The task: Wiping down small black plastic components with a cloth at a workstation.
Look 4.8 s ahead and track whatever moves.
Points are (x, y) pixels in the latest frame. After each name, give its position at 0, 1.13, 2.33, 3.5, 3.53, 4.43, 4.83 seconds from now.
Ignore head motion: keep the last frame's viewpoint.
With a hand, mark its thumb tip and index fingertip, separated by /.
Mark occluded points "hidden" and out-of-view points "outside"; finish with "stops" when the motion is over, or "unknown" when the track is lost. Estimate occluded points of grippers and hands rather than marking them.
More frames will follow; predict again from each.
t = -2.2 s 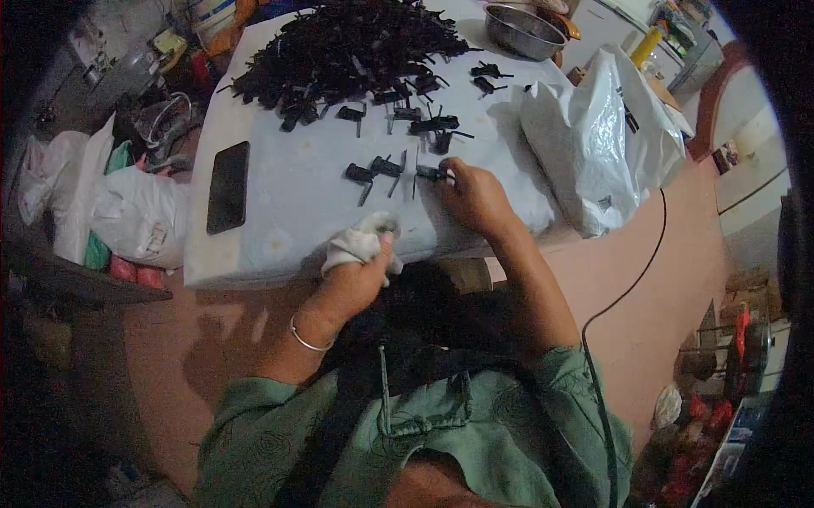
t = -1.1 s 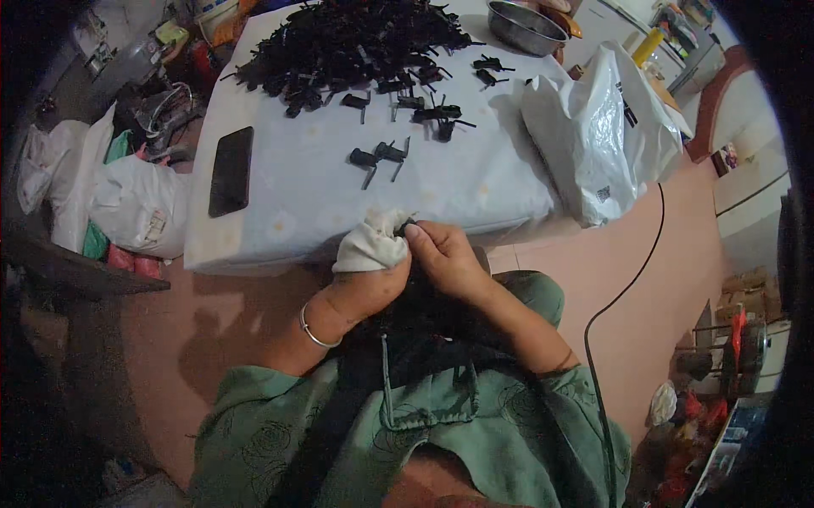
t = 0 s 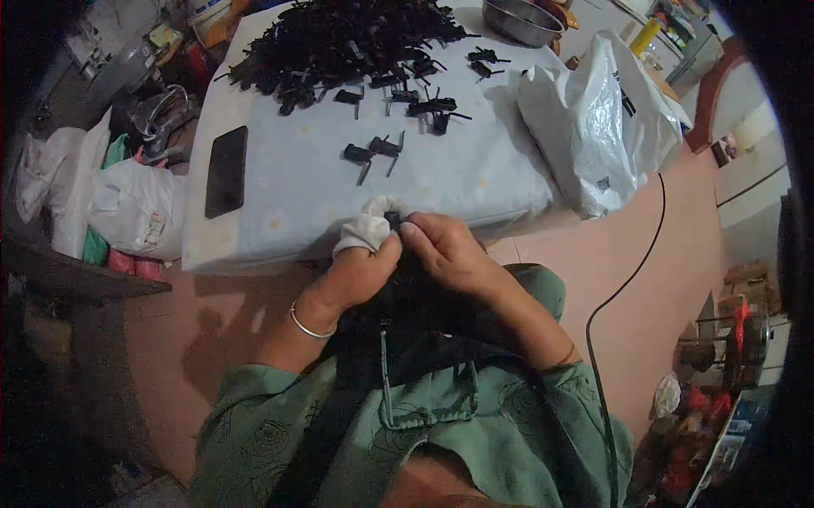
white wiping cloth: (365, 229) (325, 215) (355, 235) (362, 238) (359, 239) (345, 214) (355, 228)
small black plastic part: (359, 154) (360, 196) (389, 214) (387, 223) (387, 224) hidden hidden
small black plastic part: (385, 147) (385, 147) (385, 147) (385, 147) (385, 147) (383, 200) (394, 211)
left hand: (397, 237)/(399, 213) (348, 203)/(355, 200) (394, 227)/(389, 211) (392, 237)/(394, 222) (393, 239)/(393, 225) (380, 206)/(380, 191) (393, 223)/(393, 201)
right hand: (406, 228)/(414, 239) (386, 215)/(382, 203) (396, 216)/(393, 233) (395, 226)/(405, 240) (395, 225)/(409, 240) (383, 227)/(398, 218) (397, 216)/(407, 227)

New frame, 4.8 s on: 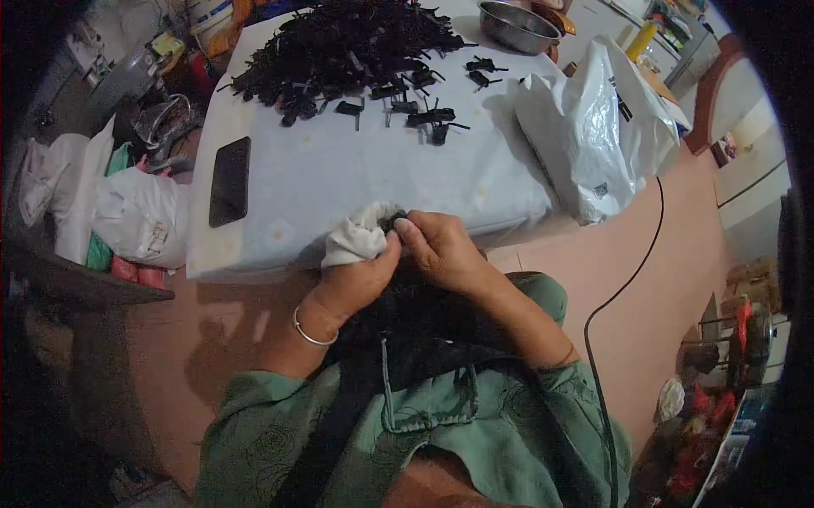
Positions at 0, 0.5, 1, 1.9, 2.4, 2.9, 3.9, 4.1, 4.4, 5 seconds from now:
white wiping cloth: (357, 236) (353, 228) (359, 240) (367, 235) (371, 239) (280, 97) (362, 88) (356, 117) (350, 162) (349, 234)
bunch of black plastic parts: hidden hidden hidden hidden hidden (327, 71) (405, 117) (403, 136) (410, 163) (386, 160)
small black plastic part: hidden hidden hidden hidden hidden hidden hidden hidden (449, 176) (408, 219)
left hand: (394, 232)/(394, 210) (397, 235)/(393, 211) (392, 237)/(391, 208) (397, 236)/(402, 212) (397, 242)/(402, 225) (314, 95)/(308, 79) (404, 104)/(400, 73) (400, 136)/(401, 99) (396, 185)/(398, 142) (382, 226)/(391, 216)
right hand: (398, 225)/(408, 236) (415, 224)/(415, 238) (398, 221)/(398, 244) (409, 231)/(415, 235) (400, 231)/(407, 246) (465, 184)/(474, 198) (470, 170)/(474, 182) (475, 168)/(478, 180) (469, 186)/(473, 180) (431, 247)/(439, 243)

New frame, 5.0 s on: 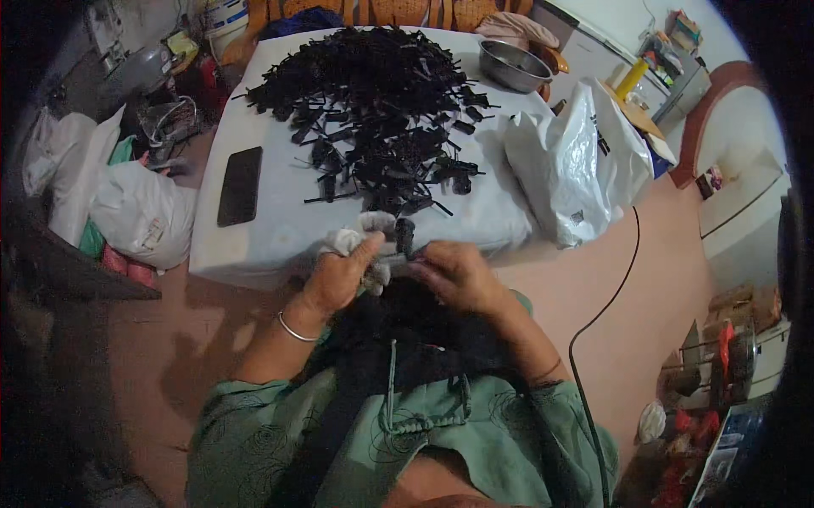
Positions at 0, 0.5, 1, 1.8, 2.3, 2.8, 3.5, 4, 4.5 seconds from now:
white wiping cloth: (352, 243) (360, 259) (372, 278) (357, 257) (370, 271) (373, 272) (385, 278) (357, 255) (363, 259)
small black plastic part: (404, 235) (397, 257) (404, 272) (387, 246) (396, 265) (399, 270) (407, 269) hidden hidden
small black plastic part: hidden (389, 217) (389, 217) (389, 217) (389, 217) (389, 217) (389, 217) (389, 231) (396, 252)
left hand: (382, 238)/(391, 230) (396, 265)/(399, 260) (413, 283)/(414, 269) (390, 260)/(390, 241) (400, 280)/(404, 258) (399, 284)/(410, 262) (411, 283)/(414, 263) (390, 250)/(389, 236) (402, 264)/(406, 249)
right hand: (424, 261)/(430, 258) (407, 297)/(415, 283) (417, 251)/(433, 251) (411, 280)/(413, 280) (408, 270)/(412, 276) (412, 272)/(416, 279) (410, 271)/(409, 283) (416, 261)/(417, 253) (404, 244)/(411, 251)

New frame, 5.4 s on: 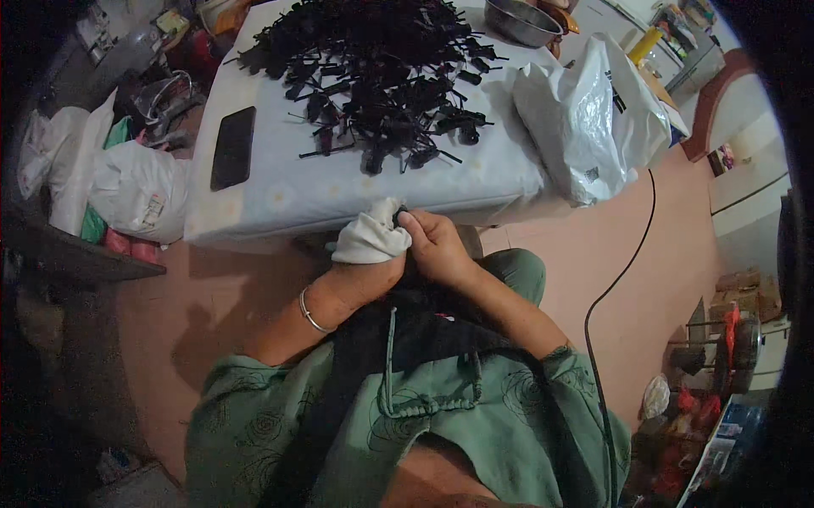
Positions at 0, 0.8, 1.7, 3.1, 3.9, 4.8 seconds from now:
white wiping cloth: (370, 236) (355, 208) (379, 227) (367, 216) (359, 214) (381, 230)
small black plastic part: (402, 217) (387, 199) (404, 215) hidden hidden hidden
small black plastic part: (422, 156) (422, 156) (422, 156) (418, 201) (391, 202) (407, 219)
left hand: (395, 230)/(398, 208) (392, 211)/(389, 188) (404, 230)/(412, 215) (407, 214)/(405, 199) (395, 216)/(392, 192) (408, 235)/(414, 223)
right hand: (399, 216)/(394, 230) (413, 235)/(411, 230) (405, 225)/(407, 242) (414, 222)/(435, 225) (417, 214)/(416, 223) (409, 226)/(417, 240)

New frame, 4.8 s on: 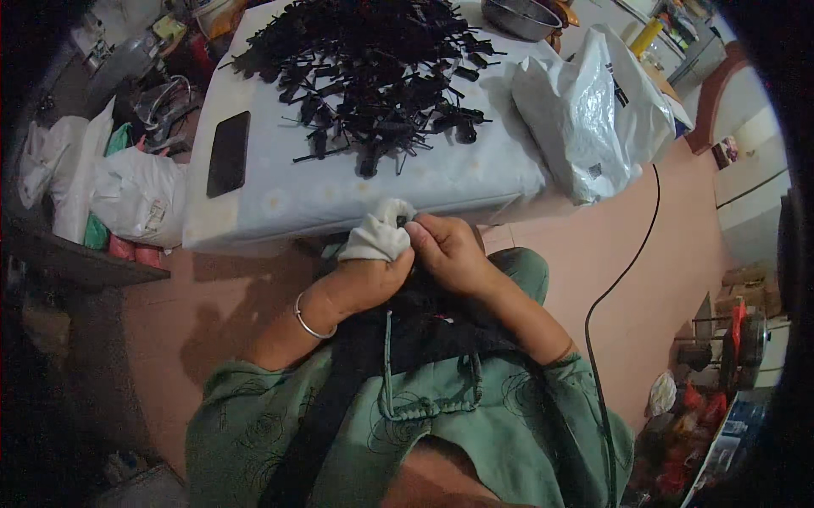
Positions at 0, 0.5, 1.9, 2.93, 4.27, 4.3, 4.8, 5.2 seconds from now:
white wiping cloth: (378, 234) (366, 228) (369, 191) (331, 152) (358, 246) (358, 246) (344, 222) (354, 226)
small black plastic part: hidden hidden (402, 186) (359, 133) (390, 231) (389, 230) (365, 211) (378, 222)
left hand: (406, 239)/(411, 226) (407, 231)/(405, 203) (401, 192)/(403, 171) (352, 136)/(353, 119) (392, 238)/(390, 214) (392, 238)/(391, 216) (373, 219)/(372, 196) (377, 230)/(389, 206)
right hand: (406, 229)/(416, 242) (419, 150)/(428, 146) (405, 175)/(420, 177) (409, 189)/(417, 192) (396, 230)/(401, 252) (394, 232)/(399, 253) (403, 251)/(416, 245) (411, 258)/(426, 255)

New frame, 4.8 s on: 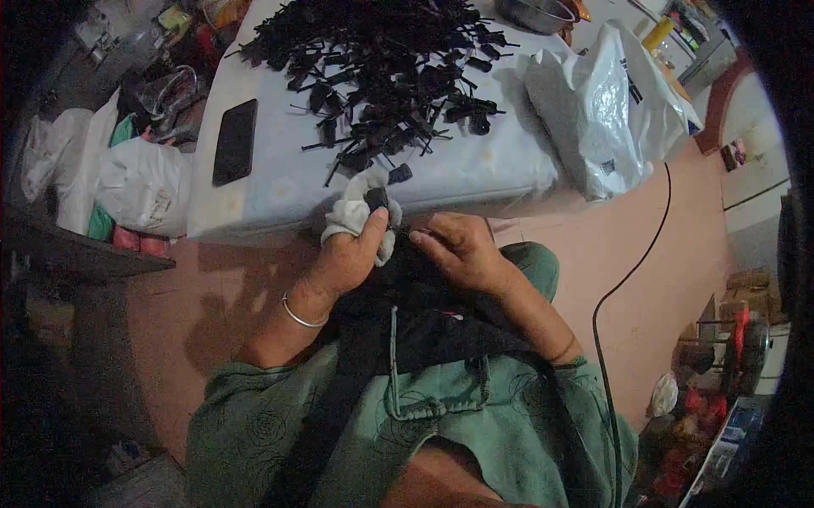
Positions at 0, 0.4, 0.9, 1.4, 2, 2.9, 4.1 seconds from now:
white wiping cloth: (355, 211) (366, 216) (369, 226) (392, 241) (363, 222) (373, 229) (380, 222)
small black plastic part: (376, 201) (390, 212) (395, 221) (420, 232) hidden hidden hidden
small black plastic part: (398, 175) (398, 175) (398, 175) (398, 175) (427, 188) (413, 216) (405, 217)
left hand: (385, 208)/(384, 186) (388, 220)/(401, 196) (396, 233)/(404, 216) (420, 252)/(422, 225) (374, 205)/(390, 205) (407, 230)/(412, 207) (407, 230)/(415, 211)
right hand: (415, 242)/(428, 236) (422, 249)/(438, 247) (408, 233)/(414, 243) (421, 230)/(427, 242) (422, 227)/(436, 227) (415, 226)/(422, 235) (414, 232)/(420, 239)

